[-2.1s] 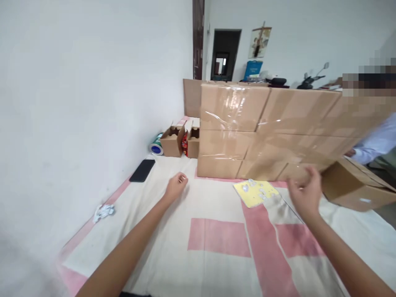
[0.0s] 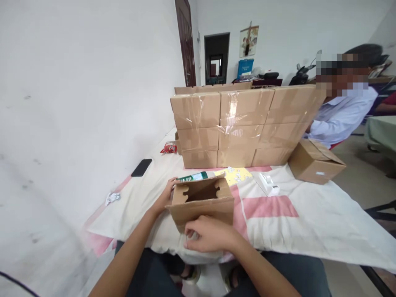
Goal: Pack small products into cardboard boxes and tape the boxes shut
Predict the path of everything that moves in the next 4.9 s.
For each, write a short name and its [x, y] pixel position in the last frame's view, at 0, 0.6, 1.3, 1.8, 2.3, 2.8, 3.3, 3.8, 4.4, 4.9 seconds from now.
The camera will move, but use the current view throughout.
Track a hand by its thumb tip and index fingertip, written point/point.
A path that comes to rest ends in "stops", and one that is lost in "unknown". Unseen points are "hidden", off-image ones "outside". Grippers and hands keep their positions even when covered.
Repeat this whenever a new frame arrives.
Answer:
cardboard box with notched flaps: [202, 205] [208, 212] [205, 207] [212, 209] [215, 209] [226, 218] [218, 215] [215, 211] [217, 207] [216, 206]
green cylindrical canister: [193, 177] [193, 177] [193, 177] [196, 178] [187, 155] [224, 215] [215, 199] [216, 201] [217, 201] [214, 199]
left hand: [182, 198]/[181, 182] [184, 211]/[194, 206] [152, 199]/[164, 192] [189, 185]/[193, 173] [182, 173]/[175, 145] [200, 236]/[210, 188] [199, 218]/[206, 182] [203, 219]/[210, 184] [205, 217]/[209, 192] [200, 214]/[206, 191]
right hand: [186, 250]/[187, 242] [221, 191]/[220, 204] [236, 189]/[242, 201] [247, 190]/[241, 201] [248, 190]/[242, 200] [248, 192]/[243, 203] [244, 192]/[246, 203] [243, 191]/[245, 201] stops

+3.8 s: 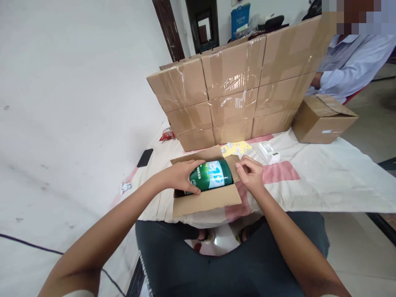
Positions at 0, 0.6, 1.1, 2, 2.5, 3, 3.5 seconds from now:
cardboard box with notched flaps: [205, 185] [206, 180] [205, 179] [205, 180] [202, 182] [201, 181] [197, 175]
green cylindrical canister: [210, 176] [212, 176] [211, 175] [210, 180] [205, 183] stops
left hand: [200, 193]/[206, 162] [202, 191]/[206, 169] [200, 190]/[204, 169] [198, 190]/[201, 179] [173, 188]/[176, 181] [165, 206]/[178, 186] [172, 195]/[171, 177]
right hand: [237, 163]/[239, 172] [237, 162]/[240, 171] [236, 162]/[238, 170] [235, 163]/[237, 171] [233, 170]/[232, 162] [240, 181]/[220, 177] [217, 180]/[221, 154]

